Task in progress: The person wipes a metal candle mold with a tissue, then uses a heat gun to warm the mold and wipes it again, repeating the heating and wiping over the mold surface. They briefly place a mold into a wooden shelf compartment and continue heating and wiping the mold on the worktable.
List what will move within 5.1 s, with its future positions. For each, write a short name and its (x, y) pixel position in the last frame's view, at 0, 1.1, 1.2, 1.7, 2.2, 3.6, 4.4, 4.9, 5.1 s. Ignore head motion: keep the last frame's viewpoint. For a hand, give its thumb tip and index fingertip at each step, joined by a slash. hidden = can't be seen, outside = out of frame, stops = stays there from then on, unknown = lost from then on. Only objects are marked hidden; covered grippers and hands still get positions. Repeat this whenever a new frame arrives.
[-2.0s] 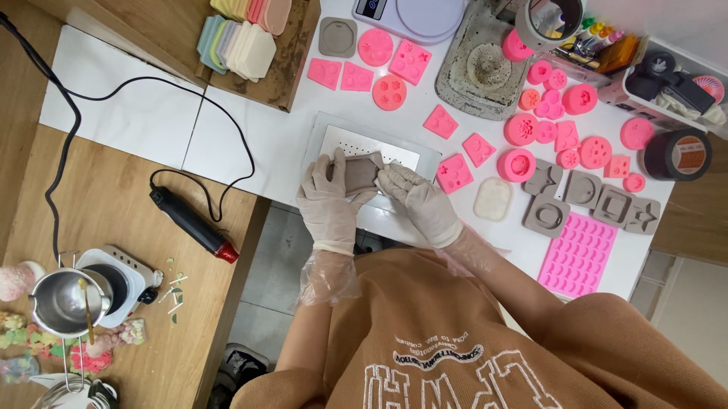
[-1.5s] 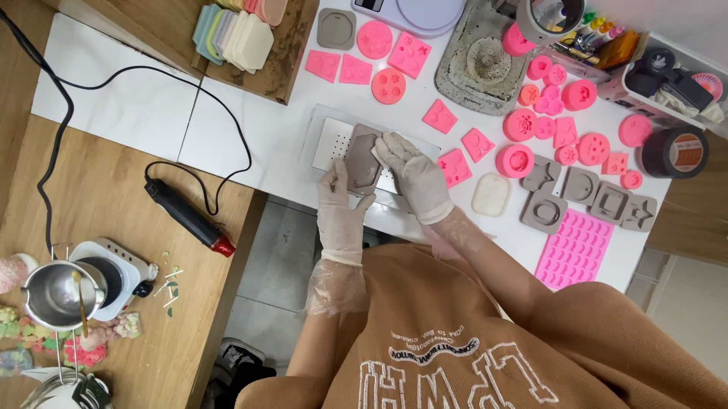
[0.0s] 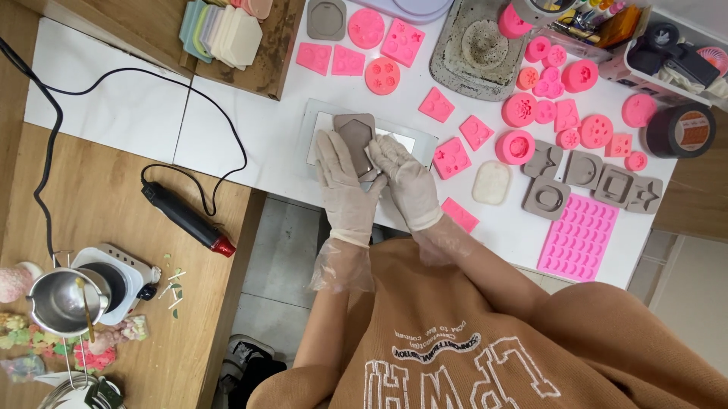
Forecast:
gray hexagon mold: (356, 144) (355, 147) (356, 147) (359, 148) (362, 152) (341, 151) (342, 150) (337, 156) (337, 156)
white tissue: (379, 149) (374, 125) (375, 123) (378, 148) (380, 124) (359, 150) (399, 154) (424, 147) (423, 143)
black heat gun with red tip: (188, 218) (188, 218) (188, 218) (188, 218) (188, 218) (188, 218) (188, 218) (167, 221) (169, 205)
left hand: (389, 179)/(329, 135) (385, 177)/(337, 135) (381, 175)/(333, 133) (378, 171)/(340, 121) (368, 177)/(346, 120) (328, 172)/(327, 176) (328, 143)/(318, 117) (182, 209)/(139, 235) (184, 202)/(156, 214)
right hand: (384, 166)/(369, 146) (381, 141)/(369, 121) (385, 137)/(371, 118) (393, 165)/(375, 141) (392, 137)/(370, 118) (369, 164)/(352, 148) (412, 147)/(405, 144) (436, 139)/(429, 134) (437, 139)/(432, 131)

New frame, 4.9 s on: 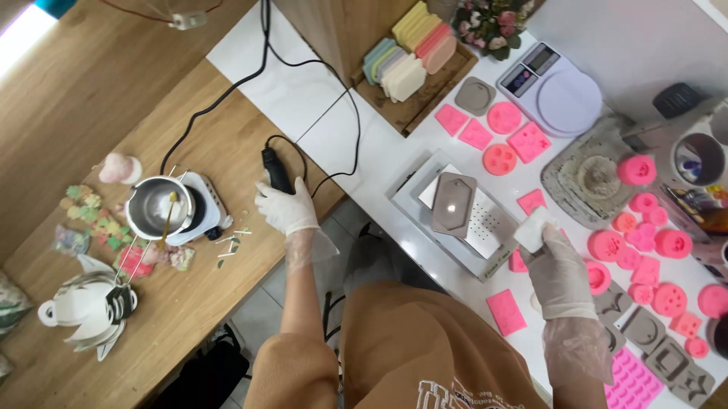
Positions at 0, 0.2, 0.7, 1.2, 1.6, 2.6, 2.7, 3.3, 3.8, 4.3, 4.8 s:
black heat gun with red tip: (280, 180) (282, 168) (305, 179) (419, 153) (455, 154) (462, 147) (466, 147) (474, 162) (479, 168) (495, 158) (486, 137)
left hand: (299, 177)/(258, 180) (297, 172)/(270, 170) (271, 148)/(304, 149) (419, 126)/(424, 132) (460, 135)/(453, 127) (464, 127)/(458, 119) (468, 128)/(462, 120) (476, 137)/(470, 131) (475, 140)/(474, 139) (485, 133)/(483, 130) (472, 112)/(472, 109)
right hand: (550, 228)/(542, 221) (549, 228)/(545, 220) (560, 234)/(549, 223) (552, 241)/(542, 232) (549, 243)/(538, 232) (547, 241)/(534, 233) (548, 242)/(534, 232) (549, 241)/(536, 233) stops

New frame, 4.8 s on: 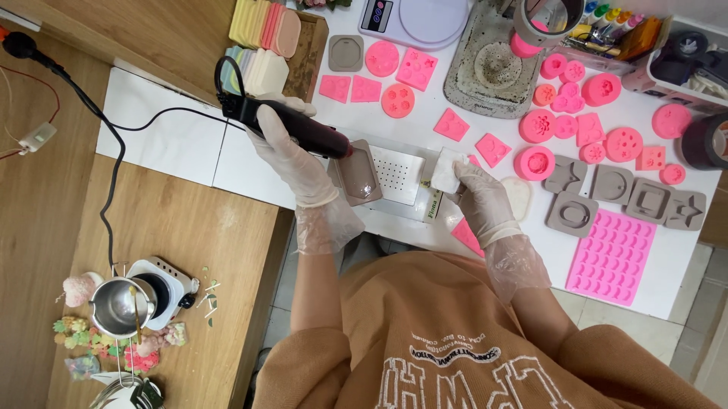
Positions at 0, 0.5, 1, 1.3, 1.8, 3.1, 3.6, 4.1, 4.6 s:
white tissue: (448, 170) (445, 171) (432, 170) (393, 149) (351, 158) (349, 166) (343, 159) (353, 175) (367, 161)
black heat gun with red tip: (289, 125) (270, 143) (223, 193) (221, 200) (216, 225) stops
left hand: (263, 111)/(278, 101) (237, 123)/(263, 119) (242, 185)/(211, 192) (246, 195)/(202, 195) (380, 198)/(321, 151) (380, 188)/(327, 142) (384, 195)/(324, 139) (387, 190)/(324, 154) (380, 192)/(350, 145)
right hand: (462, 166)/(451, 162) (459, 167)/(450, 163) (443, 164)/(438, 162) (394, 153)/(398, 146) (356, 172)/(342, 157) (345, 172)/(348, 168) (344, 165)/(342, 164) (356, 189)/(350, 185) (371, 181)/(366, 180)

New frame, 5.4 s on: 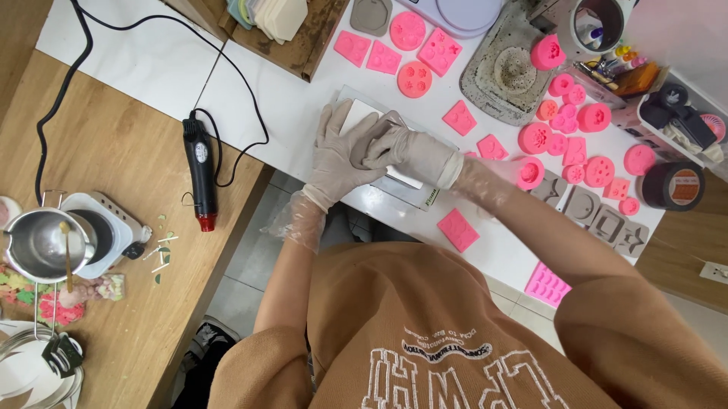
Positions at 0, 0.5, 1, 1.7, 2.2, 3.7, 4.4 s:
left hand: (383, 173)/(375, 117) (374, 180)/(382, 123) (363, 167)/(379, 95) (394, 188)/(352, 126) (388, 187)/(357, 126) (389, 179)/(359, 107) (399, 171)/(362, 114)
right hand: (390, 162)/(370, 163) (386, 176)/(369, 177) (386, 172)/(364, 162) (390, 175)/(369, 147) (394, 180)/(374, 149) (393, 169)/(376, 145) (394, 170)/(377, 158)

